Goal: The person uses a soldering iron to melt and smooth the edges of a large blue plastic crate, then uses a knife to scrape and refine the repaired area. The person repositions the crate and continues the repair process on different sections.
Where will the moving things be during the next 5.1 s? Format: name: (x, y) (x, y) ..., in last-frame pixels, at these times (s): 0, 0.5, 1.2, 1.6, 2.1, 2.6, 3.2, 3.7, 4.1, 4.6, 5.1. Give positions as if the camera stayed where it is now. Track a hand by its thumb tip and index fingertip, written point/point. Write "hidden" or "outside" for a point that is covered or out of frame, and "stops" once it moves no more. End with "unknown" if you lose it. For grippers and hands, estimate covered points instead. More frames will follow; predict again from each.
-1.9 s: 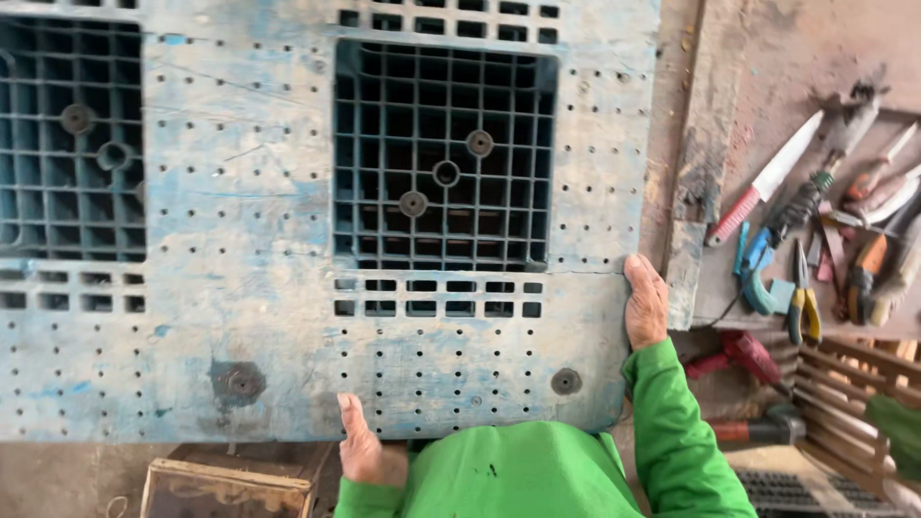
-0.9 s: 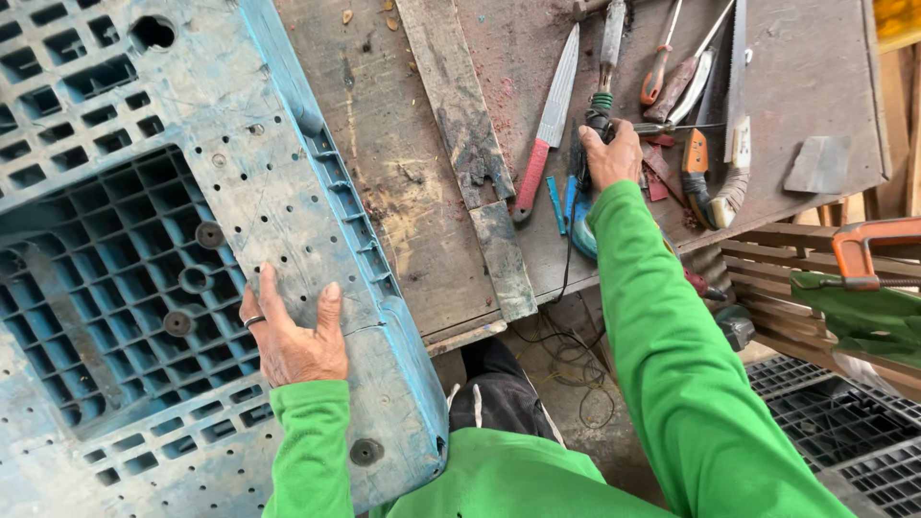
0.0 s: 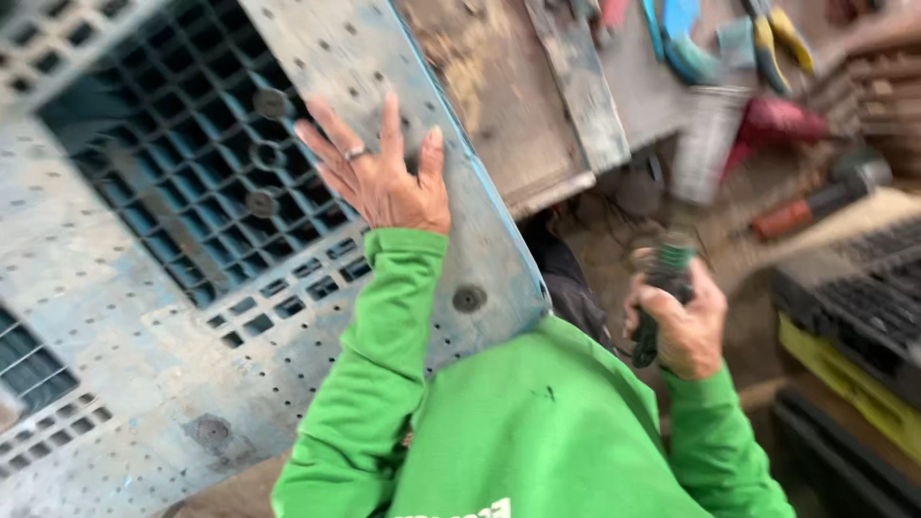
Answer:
soldering iron with green collar: (673, 252) (634, 362) (600, 418) (599, 412) (594, 403) (584, 403) (576, 412) (568, 407) (580, 403) (600, 413) (606, 413)
left hand: (438, 142)/(395, 104) (559, 201)/(529, 197) (572, 181)/(542, 183) (573, 180)/(539, 181) (591, 221)/(562, 215) (596, 221)/(563, 217) (596, 216)/(561, 215) (600, 208)/(578, 206) (596, 207)/(574, 205) (592, 203)/(566, 203) (592, 201)/(562, 206)
right hand: (646, 295)/(646, 263) (595, 412)/(618, 372) (587, 460)/(609, 425) (583, 456)/(601, 423) (570, 444)/(600, 411) (560, 441)/(592, 411) (557, 454)/(580, 425) (546, 444)/(578, 409) (557, 441)/(589, 404) (583, 450)/(596, 411) (584, 454)/(606, 415)

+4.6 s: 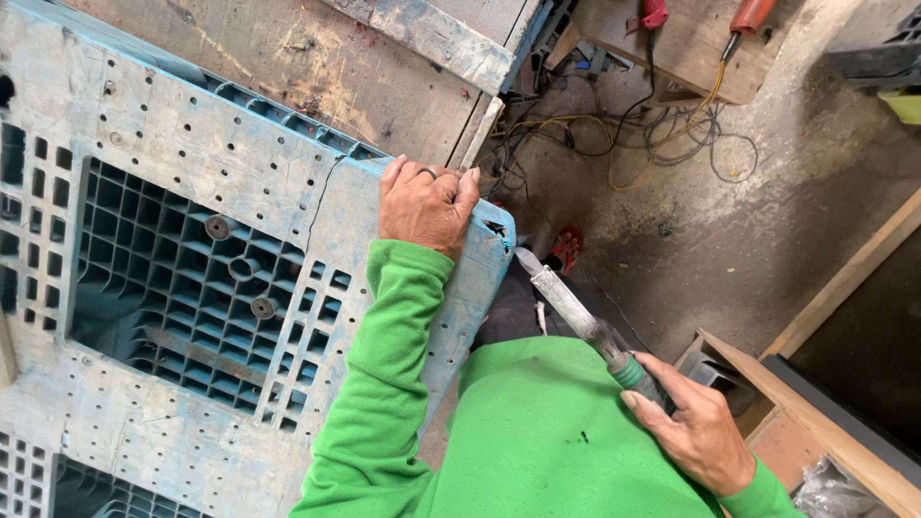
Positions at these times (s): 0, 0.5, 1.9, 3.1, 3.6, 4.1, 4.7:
soldering iron with green collar: (617, 360) (616, 360) (584, 379) (587, 370) (593, 393) (581, 379) (573, 368)
left hand: (475, 173)/(461, 184) (474, 171)/(459, 189) (496, 170)/(473, 179) (491, 167)/(472, 176) stops
right hand: (627, 400)/(630, 351) (623, 408)/(634, 353) (584, 421)/(604, 378) (578, 410)/(609, 359) (588, 449)/(592, 401) (605, 423)/(587, 378) (597, 413)/(592, 362)

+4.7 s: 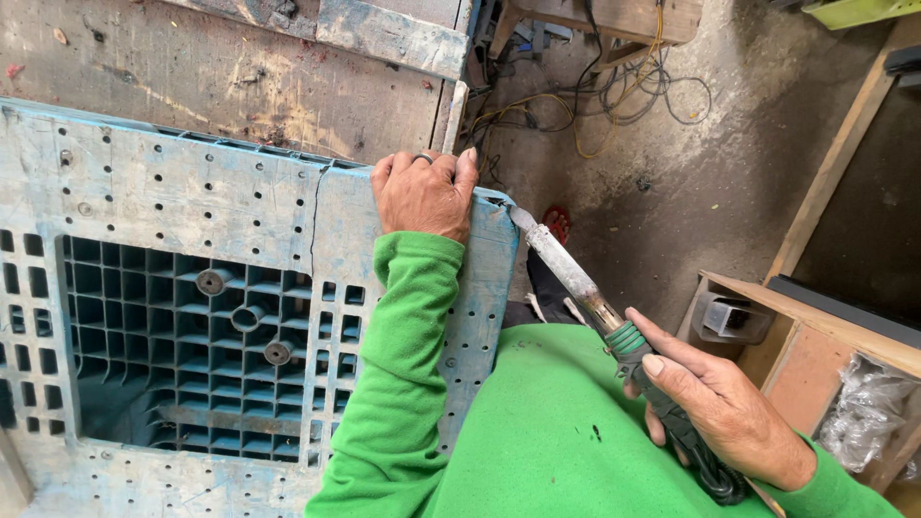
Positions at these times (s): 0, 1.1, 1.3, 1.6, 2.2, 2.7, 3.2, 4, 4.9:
soldering iron with green collar: (613, 327) (616, 344) (604, 343) (599, 340) (606, 329) (618, 329) (614, 327) (601, 344) (610, 337)
right hand: (652, 363)/(629, 317) (648, 399)/(634, 333) (635, 395)/(622, 330) (623, 392)/(614, 319) (634, 379)/(621, 308) (647, 384)/(635, 315) (641, 380)/(630, 307) (624, 396)/(616, 322) (634, 385)/(624, 322)

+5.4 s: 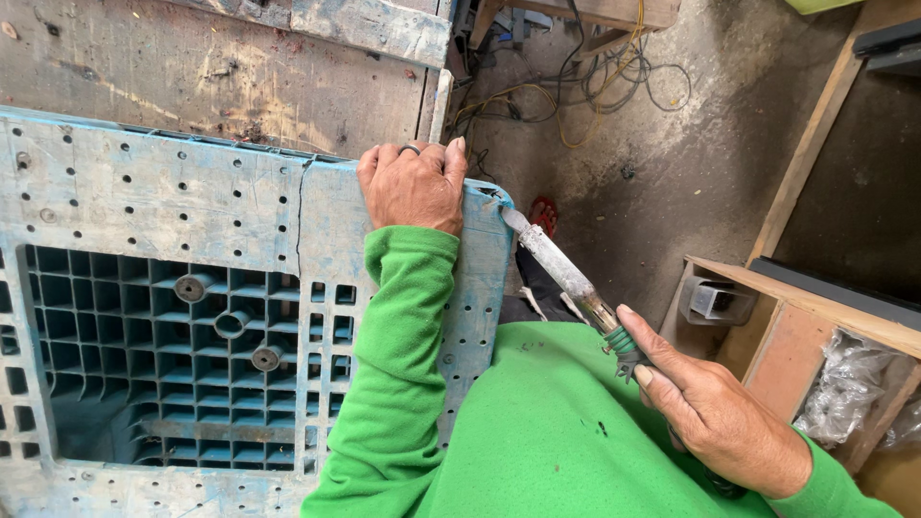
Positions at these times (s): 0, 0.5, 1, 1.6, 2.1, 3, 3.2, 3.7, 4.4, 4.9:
soldering iron with green collar: (609, 325) (614, 317) (632, 285) (643, 276) (649, 277) (594, 337) (594, 337) (598, 335) (603, 326) (618, 331)
left hand: (460, 141)/(443, 158) (458, 142)/(440, 159) (444, 145)/(429, 145) (445, 150)/(434, 154) (446, 149)/(434, 156) (449, 141)/(435, 149) (447, 140)/(433, 151) stops
right hand: (639, 375)/(624, 312) (643, 376)/(627, 298) (684, 325)/(646, 271) (690, 309)/(652, 253) (700, 311)/(659, 262) (618, 390)/(610, 322) (619, 390)/(610, 319) (625, 384)/(610, 310) (628, 378)/(613, 306) (658, 377)/(633, 323)

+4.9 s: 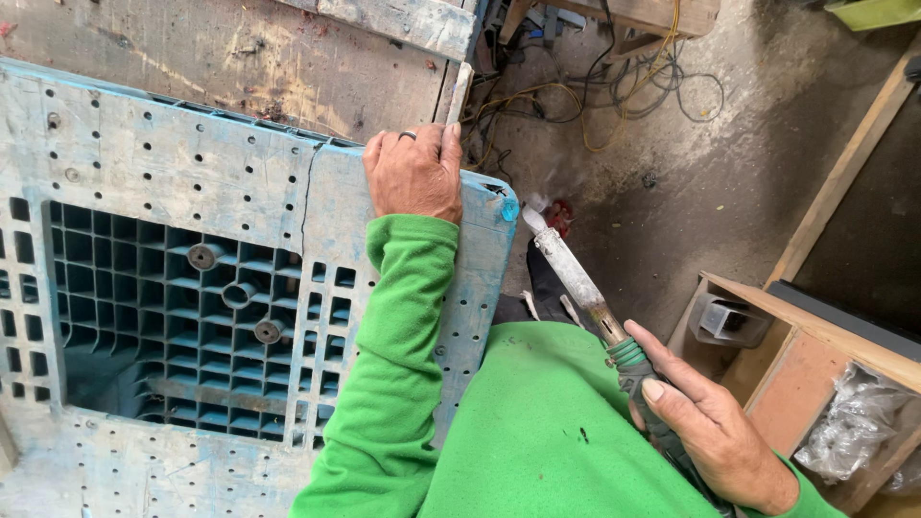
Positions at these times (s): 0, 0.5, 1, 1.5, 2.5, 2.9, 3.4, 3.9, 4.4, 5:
soldering iron with green collar: (614, 337) (613, 336) (617, 328) (617, 323) (633, 296) (625, 309) (608, 314) (604, 302) (607, 300) (616, 302)
left hand: (456, 126)/(443, 134) (460, 126)/(446, 139) (457, 128)/(446, 139) (457, 129)/(444, 137) (450, 138)/(438, 143) (449, 136)/(439, 142) (449, 133)/(439, 140) (432, 137)/(422, 113) stops
right hand: (650, 387)/(632, 331) (657, 382)/(627, 332) (650, 375)/(635, 314) (654, 370)/(635, 311) (668, 340)/(638, 270) (662, 356)/(632, 293) (638, 360)/(619, 293) (634, 351)/(612, 275) (645, 345)/(618, 280) (645, 345)/(630, 289)

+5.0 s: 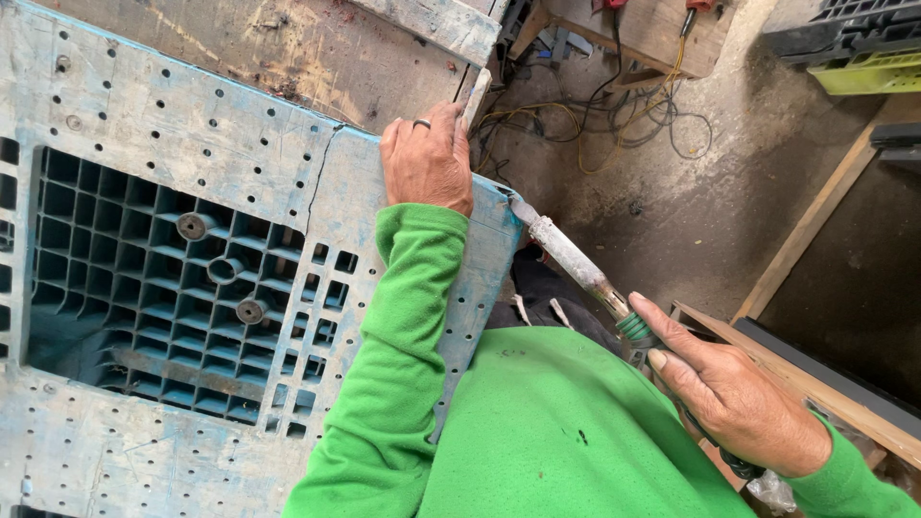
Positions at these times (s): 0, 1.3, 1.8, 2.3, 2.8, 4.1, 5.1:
soldering iron with green collar: (622, 314) (609, 331) (620, 324) (638, 309) (631, 336) (601, 330) (609, 327)
right hand: (648, 358)/(636, 303) (640, 382)/(623, 310) (646, 372)/(636, 314) (675, 359)/(654, 300) (673, 374)/(639, 327) (624, 379)/(617, 317) (632, 378)/(623, 311)

